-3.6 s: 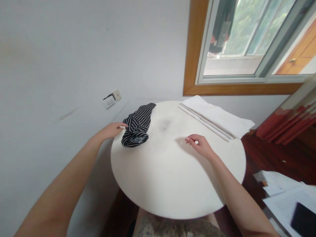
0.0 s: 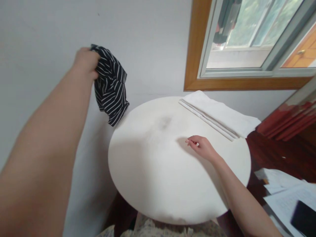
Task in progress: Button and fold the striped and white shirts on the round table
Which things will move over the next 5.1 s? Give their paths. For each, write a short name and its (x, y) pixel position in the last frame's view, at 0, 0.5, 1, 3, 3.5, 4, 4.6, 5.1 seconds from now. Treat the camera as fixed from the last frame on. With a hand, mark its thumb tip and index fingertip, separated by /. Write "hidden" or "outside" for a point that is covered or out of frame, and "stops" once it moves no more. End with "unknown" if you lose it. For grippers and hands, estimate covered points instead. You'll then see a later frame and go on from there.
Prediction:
black and white striped shirt: (143, 107) (144, 99) (139, 114) (142, 113) stops
white button-up shirt: (222, 113) (222, 113) (222, 113) (224, 103) (222, 119) (219, 152) (189, 148) (191, 147)
right hand: (188, 141)/(187, 146) (188, 141)/(188, 146) (188, 141)/(188, 145) (252, 94)/(249, 93) unknown

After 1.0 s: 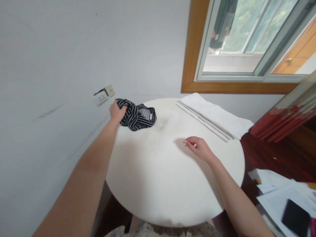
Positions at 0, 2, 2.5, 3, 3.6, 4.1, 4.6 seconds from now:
white button-up shirt: (217, 115) (220, 106) (219, 120) (215, 153) (186, 150) (189, 149) (189, 178)
left hand: (131, 107)/(123, 100) (142, 129)/(139, 125) (138, 130)/(135, 124) (137, 127)/(138, 122) (149, 134)/(150, 129) (149, 133)/(148, 131) unknown
right hand: (186, 142)/(185, 147) (246, 97)/(243, 96) unknown

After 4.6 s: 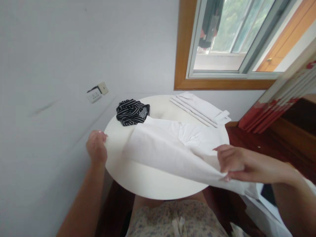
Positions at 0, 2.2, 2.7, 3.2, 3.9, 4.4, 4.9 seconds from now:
white button-up shirt: (180, 150) (197, 47) hidden hidden outside outside hidden

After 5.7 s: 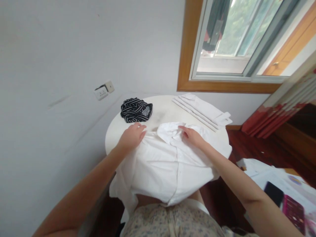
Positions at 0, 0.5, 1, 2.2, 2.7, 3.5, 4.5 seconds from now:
white button-up shirt: (168, 163) (167, 155) (167, 165) (167, 163) stops
left hand: (143, 133)/(144, 129) (132, 114)/(132, 121) (155, 122)/(158, 121) (163, 127)/(166, 125) stops
right hand: (185, 135)/(180, 128) (189, 109)/(187, 106) (171, 126)/(169, 122) (170, 126)/(171, 125) (170, 125)/(171, 125) (170, 125)/(170, 126) (175, 119)/(176, 120)

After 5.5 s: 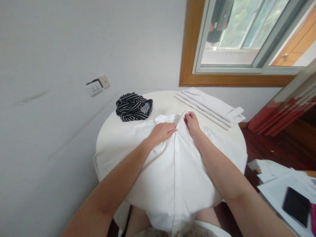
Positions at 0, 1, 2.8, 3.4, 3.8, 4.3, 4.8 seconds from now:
white button-up shirt: (174, 170) (173, 170) (175, 160) (176, 162) (174, 165) (171, 169) (171, 160)
left hand: (176, 130)/(176, 129) (175, 131)/(173, 132) (173, 131)/(172, 129) (173, 130)/(172, 129) (171, 130)/(172, 130) (170, 126)/(170, 127) (158, 112)/(158, 113)

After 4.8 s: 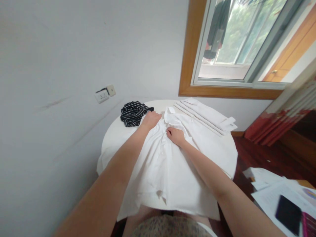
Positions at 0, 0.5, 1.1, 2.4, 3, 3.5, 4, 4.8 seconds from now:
left hand: (158, 119)/(159, 120) (162, 129)/(164, 127) (162, 131)/(163, 130) (166, 133)/(168, 134) (167, 133)/(168, 133) (165, 132)/(166, 134) (166, 133)/(166, 134) (154, 130)/(159, 128)
right hand: (167, 130)/(167, 133) (169, 135)/(164, 131) (168, 134)/(165, 133) (170, 128)/(171, 133) (168, 130)/(169, 134) (169, 131)/(170, 135) (168, 136)/(170, 135) (174, 125)/(176, 125)

